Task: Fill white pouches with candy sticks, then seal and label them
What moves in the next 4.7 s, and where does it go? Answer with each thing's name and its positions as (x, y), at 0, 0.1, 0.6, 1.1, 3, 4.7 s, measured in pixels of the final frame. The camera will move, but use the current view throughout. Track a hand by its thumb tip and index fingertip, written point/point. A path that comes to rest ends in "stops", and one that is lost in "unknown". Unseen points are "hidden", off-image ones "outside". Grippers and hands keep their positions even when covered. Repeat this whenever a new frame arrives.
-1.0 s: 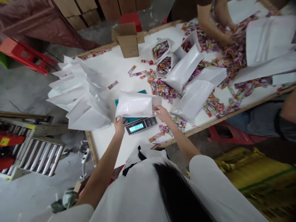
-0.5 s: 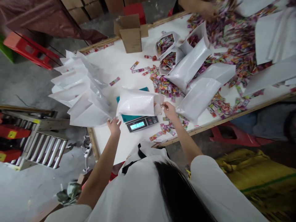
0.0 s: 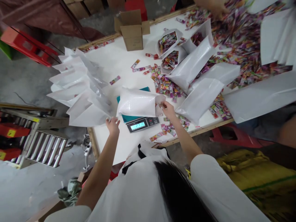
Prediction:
left hand: (113, 117)/(108, 117) (113, 117)/(109, 117) (113, 117)/(107, 117) (112, 120)/(107, 119) (111, 126)/(106, 125) (112, 127)/(107, 126)
right hand: (160, 106)/(159, 104) (160, 106)/(159, 104) (156, 108)/(153, 101) (150, 97)/(149, 101) (154, 104)/(152, 103) (146, 107)/(146, 103)

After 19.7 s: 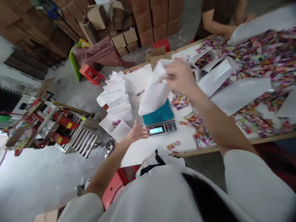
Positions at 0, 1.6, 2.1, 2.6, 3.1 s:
white pouch of candy sticks: (156, 89) (158, 109) stops
left hand: (133, 118)/(144, 122) (138, 120)/(135, 120) (137, 119)/(133, 118) (141, 116)/(138, 115) (142, 116)/(139, 115)
right hand: (156, 77)/(170, 82) (184, 118)/(180, 115) (176, 114)/(175, 109) (164, 104)/(164, 105) (172, 110)/(174, 109)

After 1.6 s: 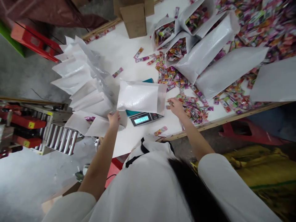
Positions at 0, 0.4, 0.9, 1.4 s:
left hand: (118, 111)/(113, 112) (117, 110)/(111, 110) (121, 107)/(117, 105) (121, 107)/(118, 106)
right hand: (171, 104)/(166, 102) (162, 101)/(160, 95) (147, 91)/(147, 90) (157, 96)/(159, 94)

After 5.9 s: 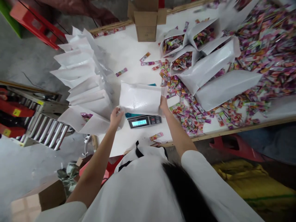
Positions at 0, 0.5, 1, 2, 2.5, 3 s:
small bunch of candy sticks: hidden (169, 103) (189, 106) hidden hidden hidden
small bunch of candy sticks: hidden hidden hidden hidden (163, 101) (184, 107)
left hand: (123, 112)/(119, 108) (118, 113)/(113, 110) (116, 115)/(112, 112) stops

